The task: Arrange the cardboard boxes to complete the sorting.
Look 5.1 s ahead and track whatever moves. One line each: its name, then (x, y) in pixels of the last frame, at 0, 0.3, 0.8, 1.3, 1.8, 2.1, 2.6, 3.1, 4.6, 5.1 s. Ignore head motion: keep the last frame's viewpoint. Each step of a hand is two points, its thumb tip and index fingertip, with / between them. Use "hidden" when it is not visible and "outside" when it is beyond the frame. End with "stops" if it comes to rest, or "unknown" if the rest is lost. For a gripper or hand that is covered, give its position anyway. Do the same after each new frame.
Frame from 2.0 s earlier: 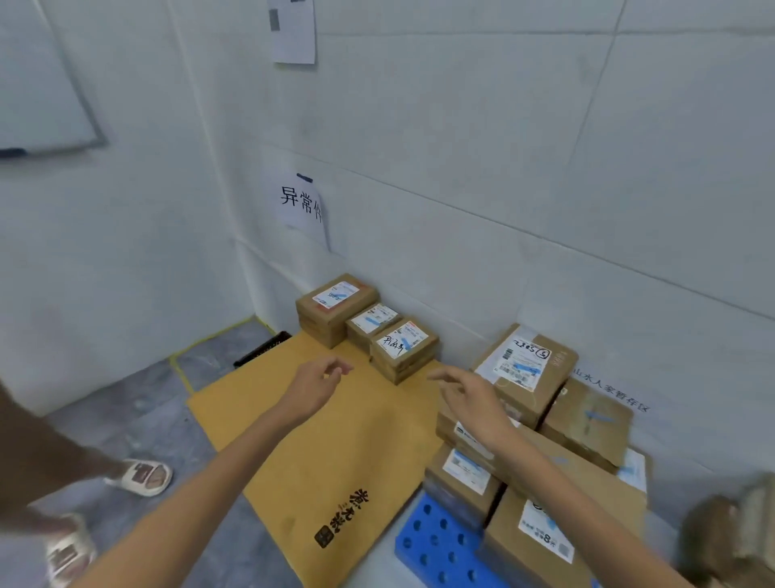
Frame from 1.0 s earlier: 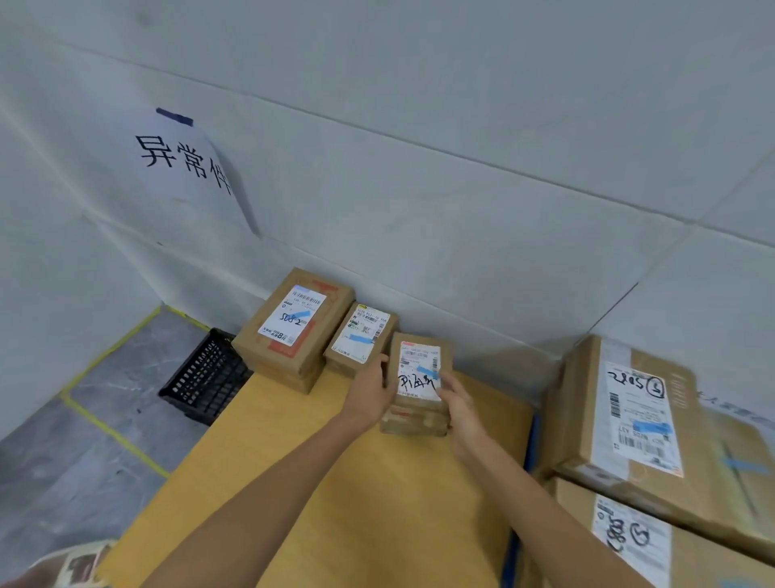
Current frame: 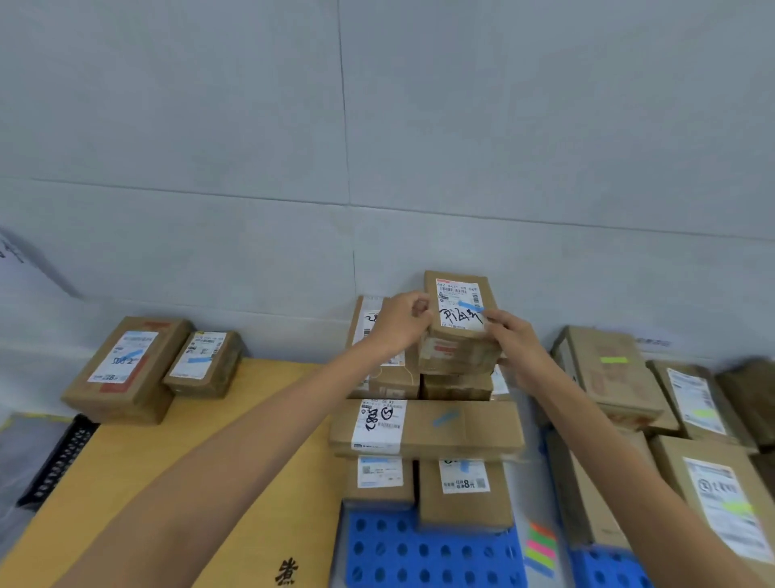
small cardboard box with handwritten label: (459, 319) (467, 336) (460, 334) stops
larger cardboard box with red print: (127, 369) (127, 369) (127, 369) (127, 369) (127, 369) (129, 365) (138, 402) (134, 466) (365, 419) (403, 513)
left hand: (429, 309)/(432, 297) (441, 326)/(445, 320) (438, 331)/(440, 321) (302, 353)/(317, 348) (66, 398)/(81, 395) (52, 377)/(52, 364) (63, 406)/(42, 424) (79, 461)/(75, 483) (334, 450)/(284, 438) (318, 504)/(287, 476)
right hand: (489, 323)/(480, 309) (500, 335)/(490, 320) (494, 345)/(488, 328) (421, 330)/(400, 327) (199, 368)/(172, 373) (139, 365)/(124, 360) (133, 405)/(145, 393) (137, 464)/(135, 436) (456, 467)/(453, 430) (506, 541)/(485, 511)

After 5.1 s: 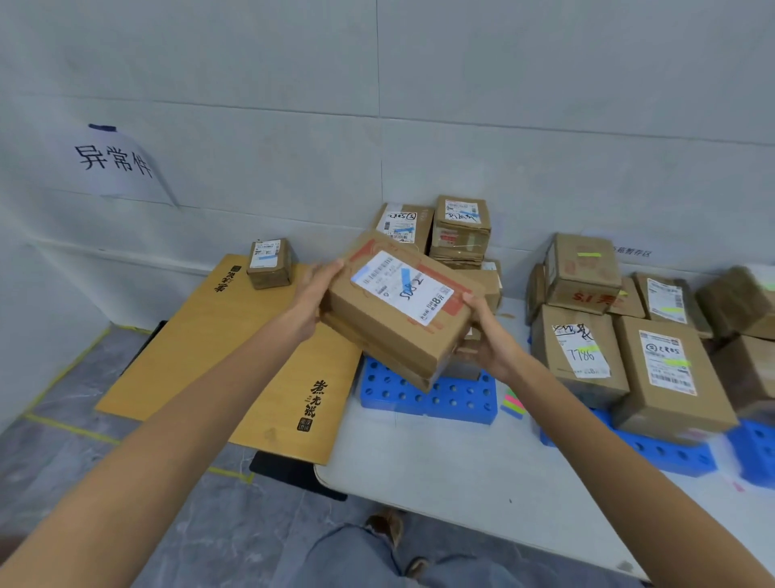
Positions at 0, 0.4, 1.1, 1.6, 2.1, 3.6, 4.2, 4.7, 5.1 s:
larger cardboard box with red print: (400, 306) (403, 373) (413, 394) (410, 390) (402, 391) stops
small cardboard box with yellow-marked label: (270, 262) (270, 262) (270, 262) (270, 262) (270, 262) (270, 262) (274, 265) (272, 240) (323, 245)
left hand: (344, 261)/(325, 266) (365, 356)/(356, 352) (382, 374)/(374, 372) (376, 376)/(370, 368) (368, 373)/(363, 369) (229, 269)/(234, 265) (253, 262)/(250, 257) (247, 227)/(237, 222) (306, 254)/(282, 235)
right hand: (460, 294)/(454, 301) (449, 356)/(447, 349) (461, 375)/(467, 365) (455, 370)/(466, 359) (446, 370)/(457, 358) (303, 263)/(293, 264) (276, 268)/(273, 251) (278, 236)/(279, 224) (342, 243)/(347, 233)

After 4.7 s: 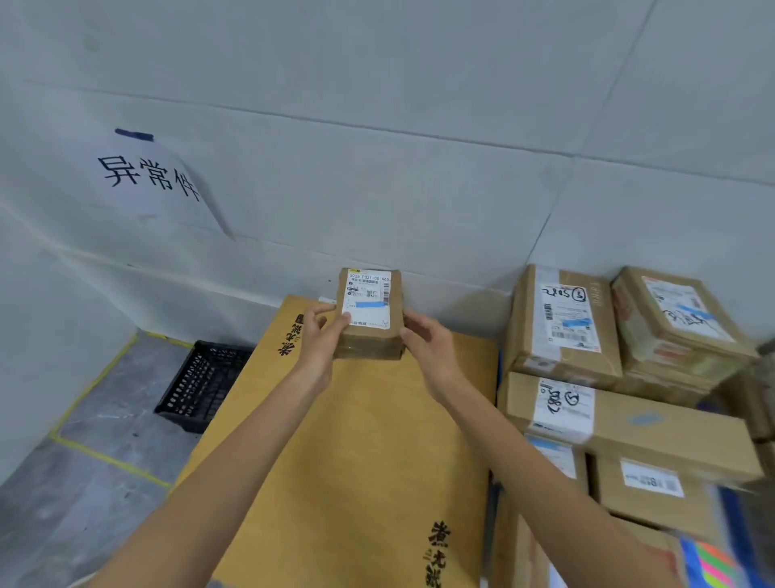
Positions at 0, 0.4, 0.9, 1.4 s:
small cardboard box with yellow-marked label: (369, 312) (493, 379) (610, 518) (606, 521)
left hand: (351, 314)/(337, 306) (502, 433)/(447, 380) (598, 513)/(576, 504) (576, 528)/(569, 511)
right hand: (401, 335)/(399, 311) (564, 417)/(561, 388) (713, 529)/(700, 506) (704, 558)/(708, 511)

